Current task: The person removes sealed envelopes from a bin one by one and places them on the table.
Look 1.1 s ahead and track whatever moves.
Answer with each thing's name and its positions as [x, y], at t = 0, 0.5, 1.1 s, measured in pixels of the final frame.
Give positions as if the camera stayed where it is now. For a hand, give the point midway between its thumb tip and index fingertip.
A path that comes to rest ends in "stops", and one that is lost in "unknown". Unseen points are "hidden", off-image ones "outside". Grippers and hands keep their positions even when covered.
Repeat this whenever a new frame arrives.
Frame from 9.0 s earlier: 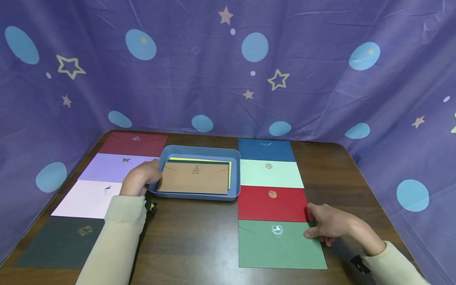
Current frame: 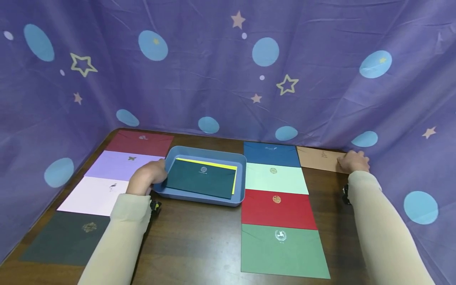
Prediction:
right hand: [342, 157] [318, 132] [237, 156]

